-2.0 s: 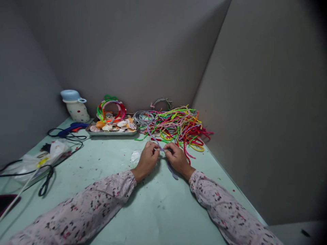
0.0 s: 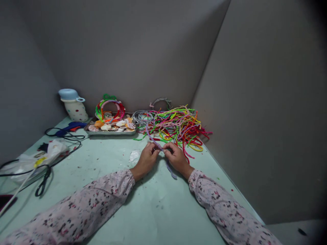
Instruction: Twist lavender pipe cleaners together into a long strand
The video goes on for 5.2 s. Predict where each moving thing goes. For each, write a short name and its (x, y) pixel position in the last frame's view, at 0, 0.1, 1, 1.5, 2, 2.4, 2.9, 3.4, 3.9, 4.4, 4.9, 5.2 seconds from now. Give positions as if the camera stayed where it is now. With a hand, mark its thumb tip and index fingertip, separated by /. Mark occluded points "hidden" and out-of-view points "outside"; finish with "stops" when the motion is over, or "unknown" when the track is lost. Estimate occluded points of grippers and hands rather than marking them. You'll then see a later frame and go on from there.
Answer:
left hand: (158, 150)/(159, 151) (159, 150)/(160, 151) (160, 150)/(161, 150) (161, 149)/(162, 149) (161, 149)/(162, 150) (161, 149)/(162, 150) (161, 148)/(162, 150) (161, 149)/(162, 150) (161, 149)/(162, 150) (161, 149)/(162, 150) (160, 150)/(162, 146) (159, 149)/(161, 144)

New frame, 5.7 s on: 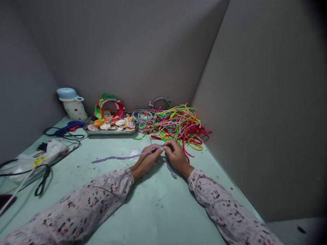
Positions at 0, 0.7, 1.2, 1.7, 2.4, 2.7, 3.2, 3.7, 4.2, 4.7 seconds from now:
left hand: (163, 148)/(160, 155) (157, 144)/(156, 152) (159, 146)/(159, 149) (159, 145)/(157, 148) (160, 146)/(159, 147) stops
right hand: (165, 147)/(164, 146) (162, 150)/(160, 148) (162, 150)/(159, 147) (161, 151)/(158, 148) stops

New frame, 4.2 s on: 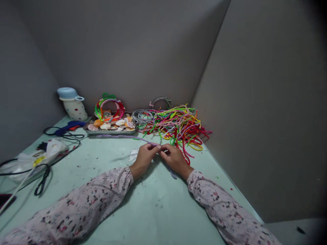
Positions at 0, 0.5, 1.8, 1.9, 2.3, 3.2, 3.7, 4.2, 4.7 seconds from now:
right hand: (161, 152)/(159, 150) (161, 152)/(159, 150) (161, 152)/(160, 150) (161, 152)/(159, 150) (161, 152)/(160, 151) (165, 146)/(163, 147) (162, 150)/(160, 150) stops

